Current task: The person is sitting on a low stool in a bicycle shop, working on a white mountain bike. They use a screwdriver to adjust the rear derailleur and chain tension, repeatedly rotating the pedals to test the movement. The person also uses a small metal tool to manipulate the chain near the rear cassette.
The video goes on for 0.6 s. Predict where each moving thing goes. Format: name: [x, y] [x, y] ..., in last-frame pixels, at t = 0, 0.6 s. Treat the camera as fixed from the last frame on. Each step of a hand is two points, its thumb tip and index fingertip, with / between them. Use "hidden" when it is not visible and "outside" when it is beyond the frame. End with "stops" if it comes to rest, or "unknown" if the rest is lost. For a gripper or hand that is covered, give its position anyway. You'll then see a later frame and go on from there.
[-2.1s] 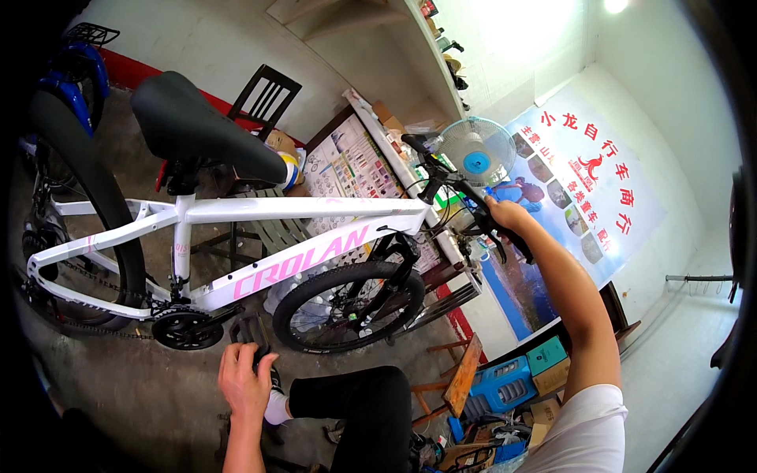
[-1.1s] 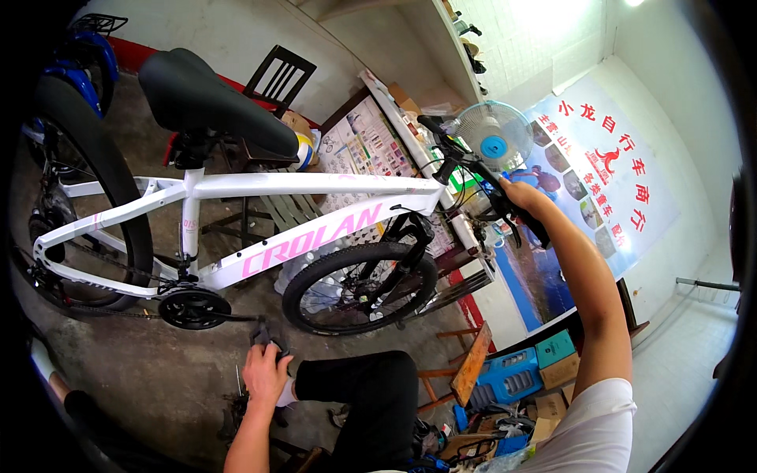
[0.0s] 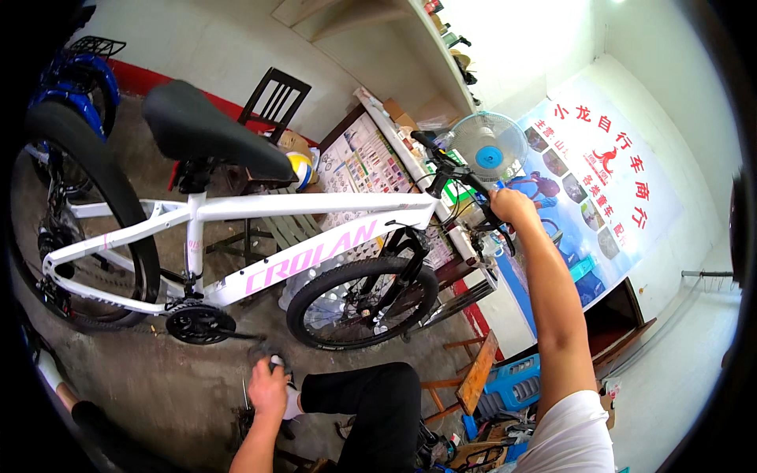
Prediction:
black bike pedal with crank: [267, 359] [158, 329]
left hand: [287, 380]/[279, 369] [168, 357]/[157, 345]

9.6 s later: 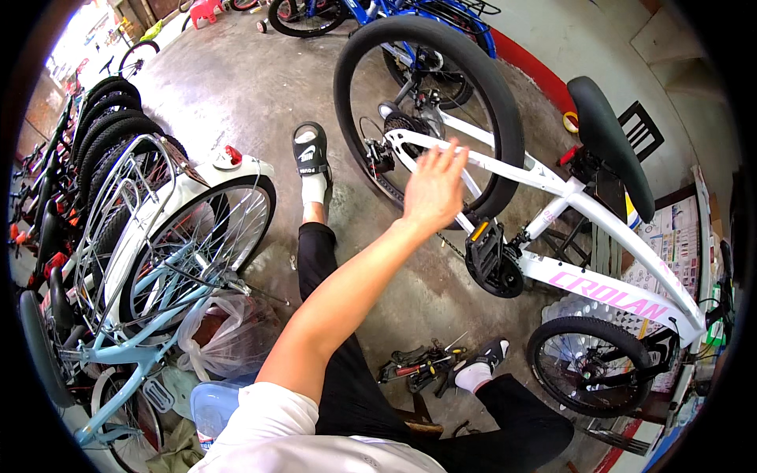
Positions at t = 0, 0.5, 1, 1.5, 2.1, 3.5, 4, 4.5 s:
left hand: [457, 181]/[459, 148] [490, 199]/[473, 161] [463, 201]/[455, 155] [447, 205]/[449, 159] [454, 203]/[452, 159] [461, 213]/[455, 168] [450, 216]/[452, 171] [451, 225]/[448, 177]

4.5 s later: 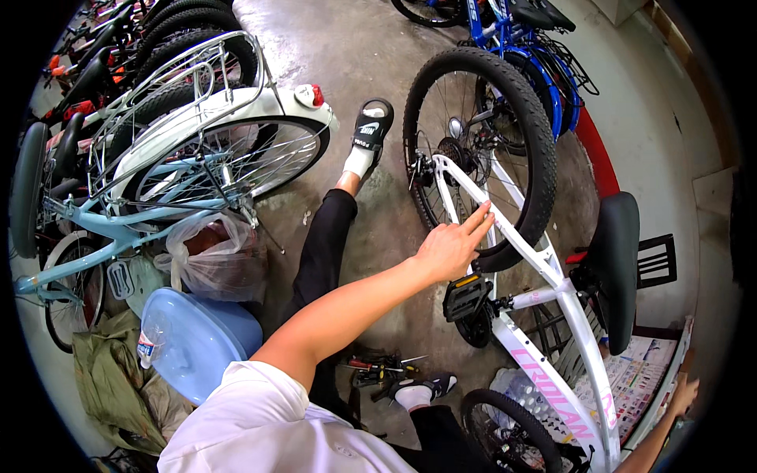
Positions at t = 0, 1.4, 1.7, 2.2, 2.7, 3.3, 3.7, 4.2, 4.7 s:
white mountain bike: [546, 322] [539, 315] [536, 311] [539, 315] [538, 326] [542, 343] [520, 346] [517, 345] [510, 346]
left hand: [470, 257]/[489, 215] [415, 171]/[412, 175] [397, 193]/[396, 199] [405, 224]/[406, 228] [388, 263]/[386, 252] [511, 293]/[542, 257] [509, 283]/[543, 248] [505, 280]/[542, 246] [505, 275]/[544, 242]
right hand: [689, 375]/[698, 379] [635, 199]/[628, 192] [629, 195]/[623, 188] [635, 200]/[631, 192] [632, 200]/[630, 193] [533, 335]/[539, 330] [367, 374]/[378, 361] [377, 370]/[383, 366] [381, 385]/[381, 378]

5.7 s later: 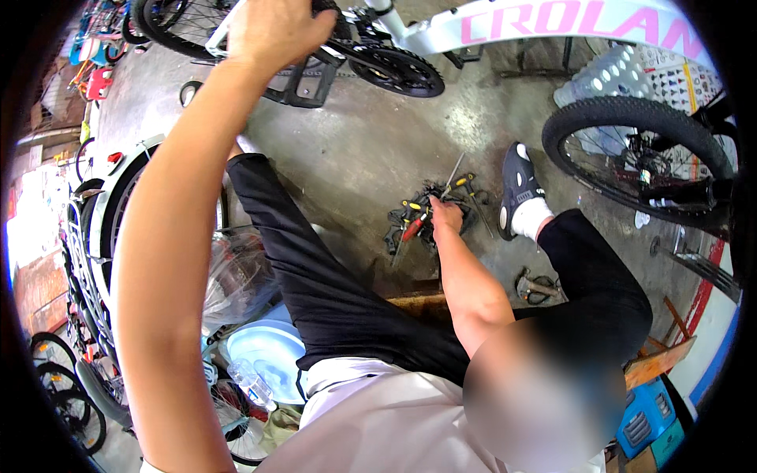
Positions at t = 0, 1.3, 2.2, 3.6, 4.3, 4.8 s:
white mountain bike: [461, 26] outside outside [380, 26] [388, 27] outside
small silver wrench: hidden [224, 92] [244, 75] [217, 82] [225, 65] [225, 61]
left hand: [320, 16]/outside [245, 105]/[228, 100] [249, 86]/[249, 82] [225, 92]/[225, 88] [234, 65]/[232, 66] [239, 62]/[232, 65]
right hand: [432, 199]/[438, 206] [222, 99]/[234, 96] [240, 72]/[248, 78] [216, 35]/[213, 26] [227, 40]/[226, 29] [228, 42]/[211, 40]

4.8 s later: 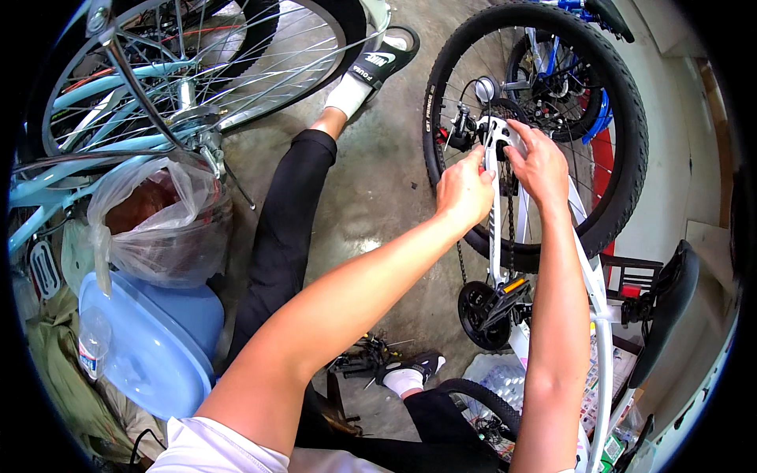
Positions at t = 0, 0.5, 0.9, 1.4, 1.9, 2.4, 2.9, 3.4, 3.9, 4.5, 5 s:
white mountain bike: [585, 325] [583, 317] [584, 322] [589, 314] [589, 319] [588, 319] [592, 323] [590, 317] [544, 314] stops
small silver wrench: [486, 144] [482, 150] [485, 150] [485, 152] [484, 154] [478, 138] [464, 137] [448, 137] [470, 154] [467, 132] [473, 120]
left hand: [490, 175]/[476, 147] [483, 182]/[475, 150] [492, 177]/[479, 153] [455, 134]/[461, 133] [496, 163]/[486, 151] [479, 153]/[475, 139] [478, 133]/[475, 125] [436, 160]/[436, 145] [458, 167]/[463, 162] [443, 143]/[438, 152] [446, 135]/[449, 131]

